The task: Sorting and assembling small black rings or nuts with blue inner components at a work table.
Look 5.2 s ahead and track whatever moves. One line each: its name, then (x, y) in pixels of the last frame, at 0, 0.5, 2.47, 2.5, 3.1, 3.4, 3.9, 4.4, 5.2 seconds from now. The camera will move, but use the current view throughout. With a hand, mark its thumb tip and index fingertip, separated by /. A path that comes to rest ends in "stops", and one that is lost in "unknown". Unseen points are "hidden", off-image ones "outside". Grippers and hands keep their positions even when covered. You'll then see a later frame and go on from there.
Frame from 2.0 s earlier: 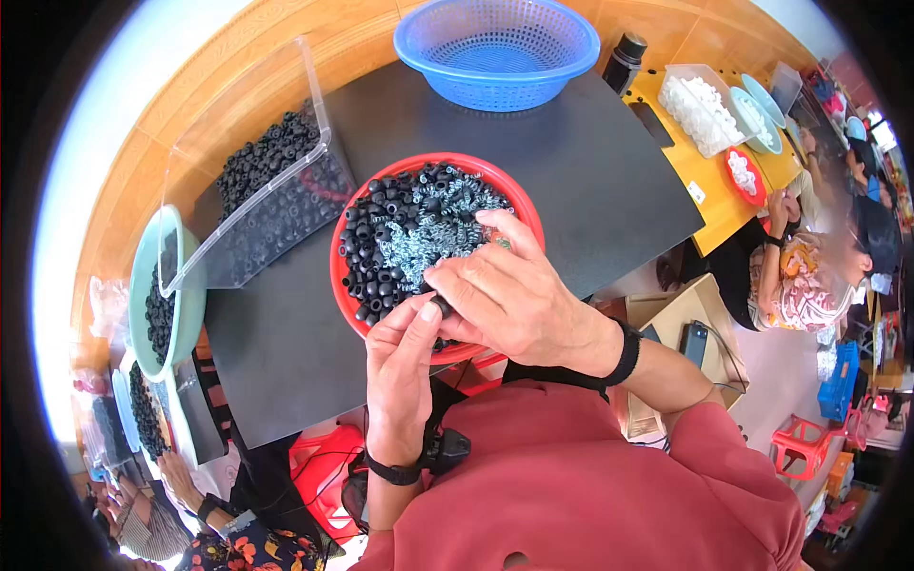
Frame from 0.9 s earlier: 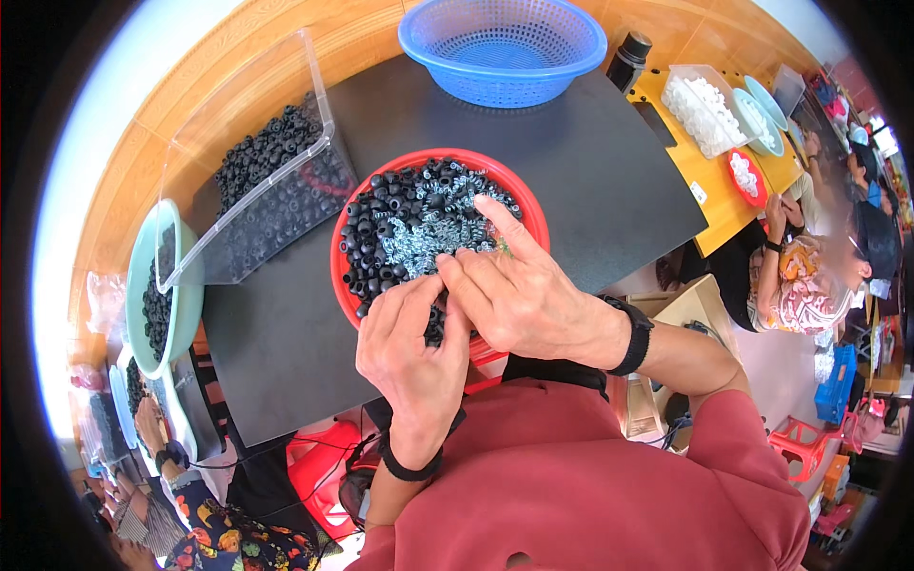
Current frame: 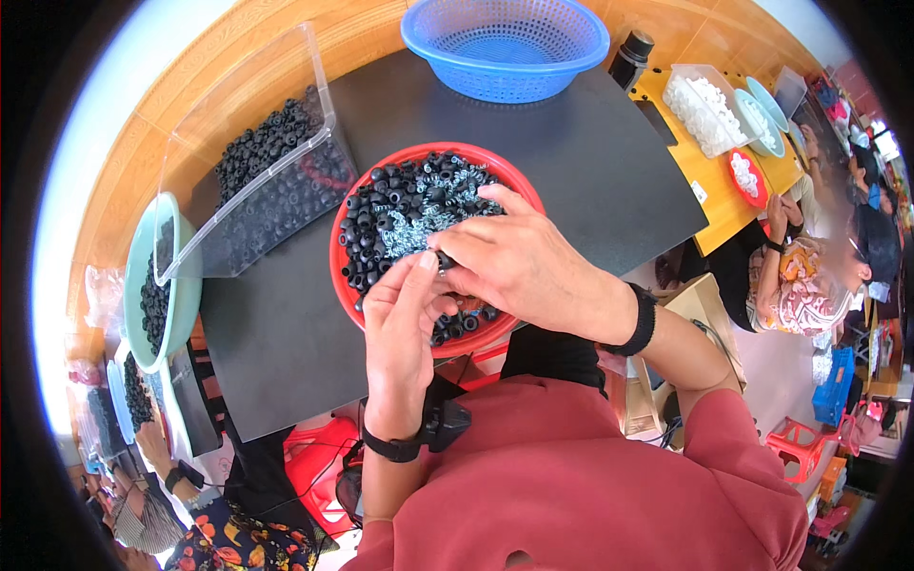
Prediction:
black plastic barrel nut: (444, 261) hidden (446, 309) (445, 308) (442, 288) (440, 289) (446, 291) (442, 293) (436, 296)
left hand: (421, 259)/(443, 251) (412, 262)/(429, 252) (425, 294)/(440, 281) (425, 295)/(440, 282) (423, 294)/(428, 269) (424, 294)/(429, 274) (430, 293)/(429, 276) (410, 320)/(421, 310) (423, 300)/(446, 284)
right hand: (454, 278)/(443, 248) (443, 280)/(417, 248) (471, 293)/(445, 277) (470, 293)/(445, 277) (471, 291)/(451, 273) (475, 290)/(450, 274) (460, 311)/(455, 265) (432, 341)/(420, 308) (441, 312)/(429, 265)

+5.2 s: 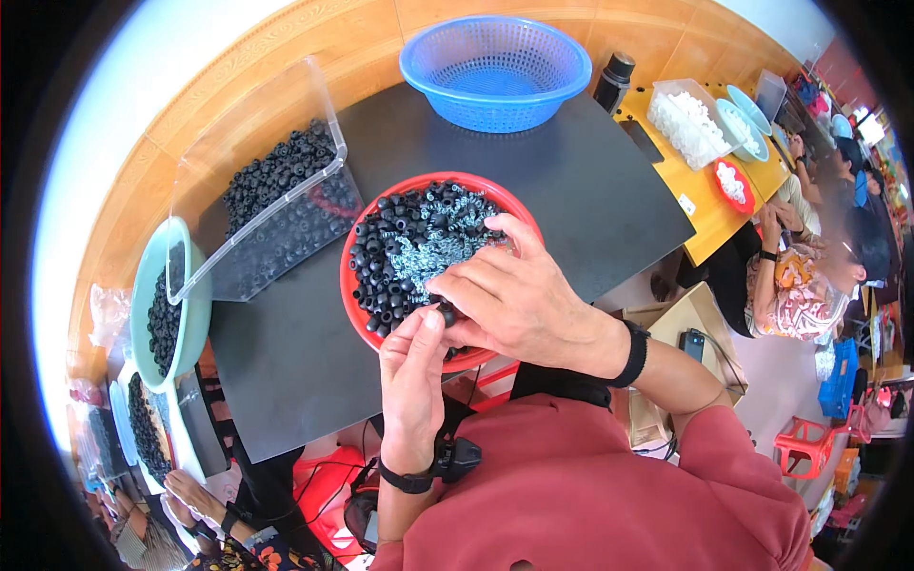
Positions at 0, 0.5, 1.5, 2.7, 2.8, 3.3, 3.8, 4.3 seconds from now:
black plastic barrel nut: (444, 313) (453, 308) (464, 310) (468, 354) (467, 344) (477, 343) (475, 335) (478, 333)
left hand: (432, 317)/(453, 302) (445, 315)/(451, 296) (443, 312)/(460, 292) (451, 353)/(468, 327) (452, 348)/(468, 325) (466, 345)/(482, 328) (458, 340)/(471, 316) (462, 331)/(480, 315)
right hand: (449, 327)/(437, 283) (455, 317)/(443, 275) (462, 321)/(458, 292) (464, 361)/(443, 318) (466, 358)/(445, 314) (478, 359)/(455, 314) (468, 356)/(460, 310) (470, 354)/(465, 307)

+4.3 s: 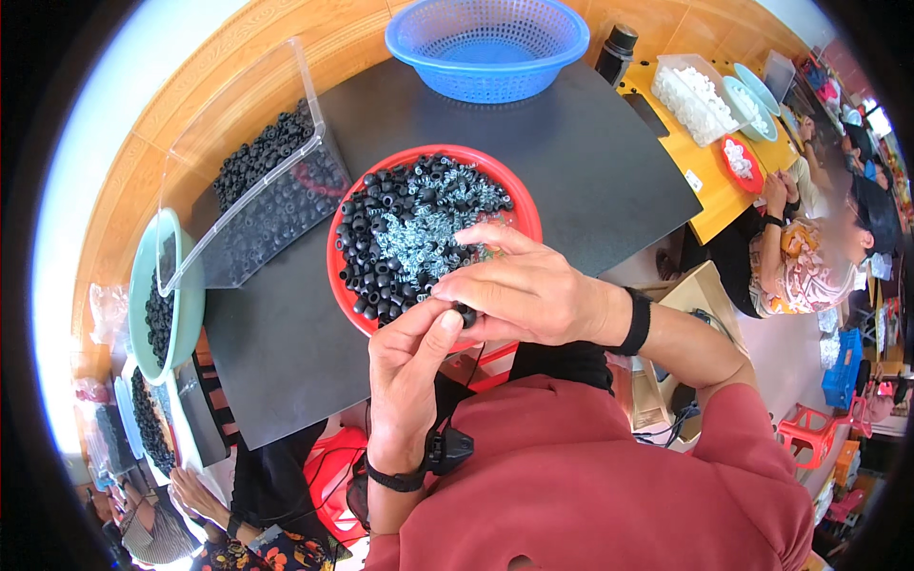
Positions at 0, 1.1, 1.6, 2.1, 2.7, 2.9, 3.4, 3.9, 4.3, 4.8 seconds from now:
black plastic barrel nut: (464, 314) (439, 296) (464, 328) (463, 315) (465, 326) (469, 319) (479, 318) (466, 326) (471, 327) (458, 318)
left hand: (447, 313)/(467, 295) (456, 296)/(440, 279) (447, 320)/(472, 297) (452, 318)/(460, 294) (441, 320)/(468, 296) (448, 325)/(473, 304) (465, 327)/(477, 305) (456, 324)/(469, 299) (452, 320)/(473, 301) (434, 315)/(449, 294)
right hand: (457, 336)/(448, 288) (463, 288)/(440, 256) (459, 340)/(435, 295) (466, 328)/(447, 288) (465, 339)/(445, 294) (470, 334)/(451, 288) (479, 342)/(460, 296) (481, 355)/(455, 312) (484, 308)/(462, 304) (453, 331)/(451, 282)

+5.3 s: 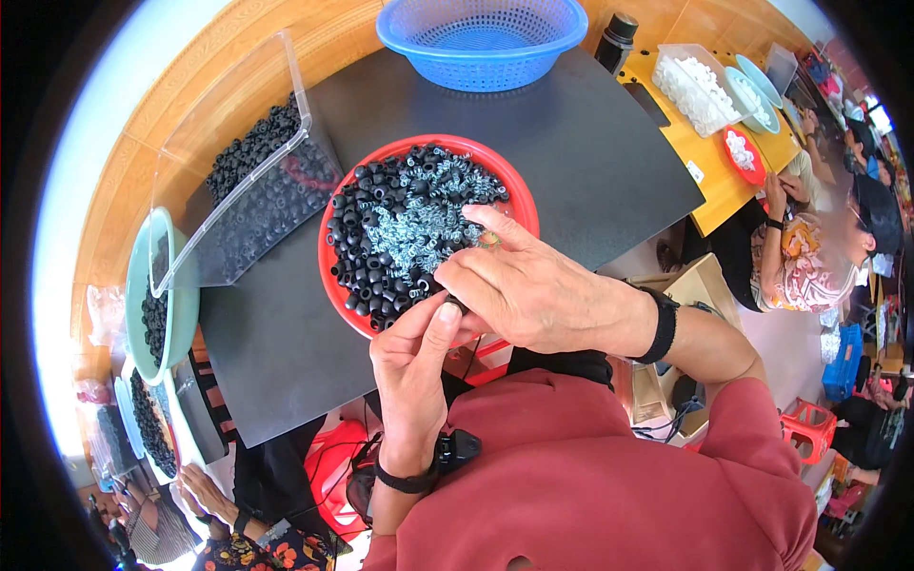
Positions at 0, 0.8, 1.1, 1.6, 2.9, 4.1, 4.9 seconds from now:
black plastic barrel nut: hidden hidden hidden hidden hidden (441, 304) (416, 294)
left hand: (446, 307)/(459, 286) (444, 307)/(470, 285) (446, 303)/(467, 277) (455, 302)/(463, 277) (206, 147)/(189, 138) (449, 315)/(434, 288) (408, 304)/(407, 270)
right hand: (468, 312)/(455, 278) (467, 330)/(442, 286) (466, 327)/(441, 281) (467, 312)/(442, 273) (485, 287)/(501, 272) (506, 259)/(510, 246) (505, 270)/(513, 255)

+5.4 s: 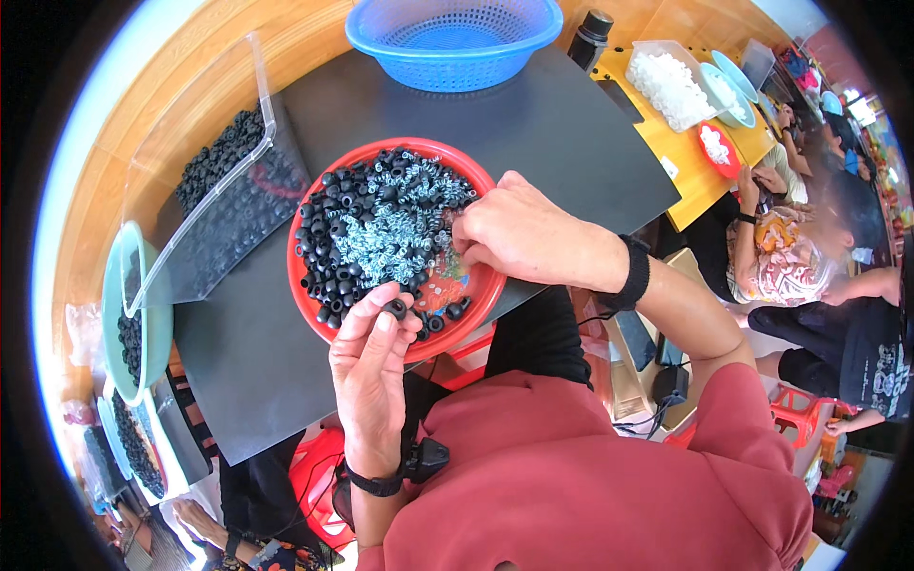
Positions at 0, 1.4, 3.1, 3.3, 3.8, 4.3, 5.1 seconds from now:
black plastic barrel nut: (396, 308) (388, 317) (426, 339) (421, 331) (410, 311) (416, 303) (405, 298)
left hand: (384, 318)/(384, 285) (360, 311)/(389, 306) (401, 333)/(420, 321) unknown
right hand: (477, 259)/(477, 248) (414, 301)/(392, 269) (425, 183)/(429, 185) (423, 184)/(431, 187) (427, 258)/(421, 239) (430, 287)/(409, 273) (422, 295)/(410, 279)

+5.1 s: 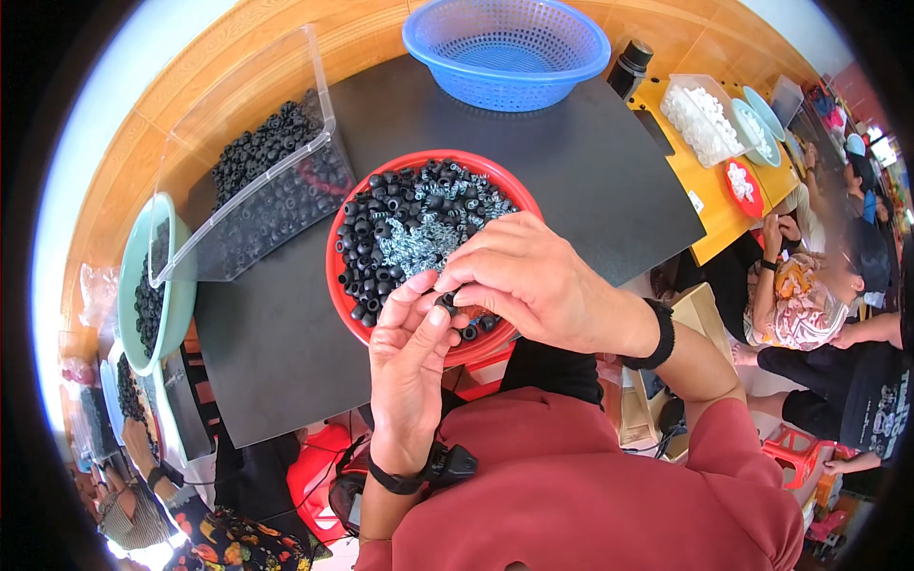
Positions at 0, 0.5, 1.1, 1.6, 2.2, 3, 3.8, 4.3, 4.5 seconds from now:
black plastic barrel nut: (446, 304) (443, 300) (443, 305) (448, 305) (448, 304) (472, 321) (466, 313) stops
left hand: (438, 309)/(429, 272) (430, 305)/(422, 271) (426, 307)/(448, 294) (433, 311)/(454, 293) (433, 307)/(458, 291) (452, 320)/(474, 300) (464, 319)/(472, 300) (468, 308)/(472, 287) (465, 313)/(469, 292)
right hand: (465, 303)/(456, 287) (453, 312)/(446, 279) (442, 321)/(440, 277) (450, 320)/(443, 273) (447, 321)/(443, 273) (472, 337)/(451, 297) (465, 323)/(446, 290) (467, 323)/(446, 283) (464, 321)/(447, 277)

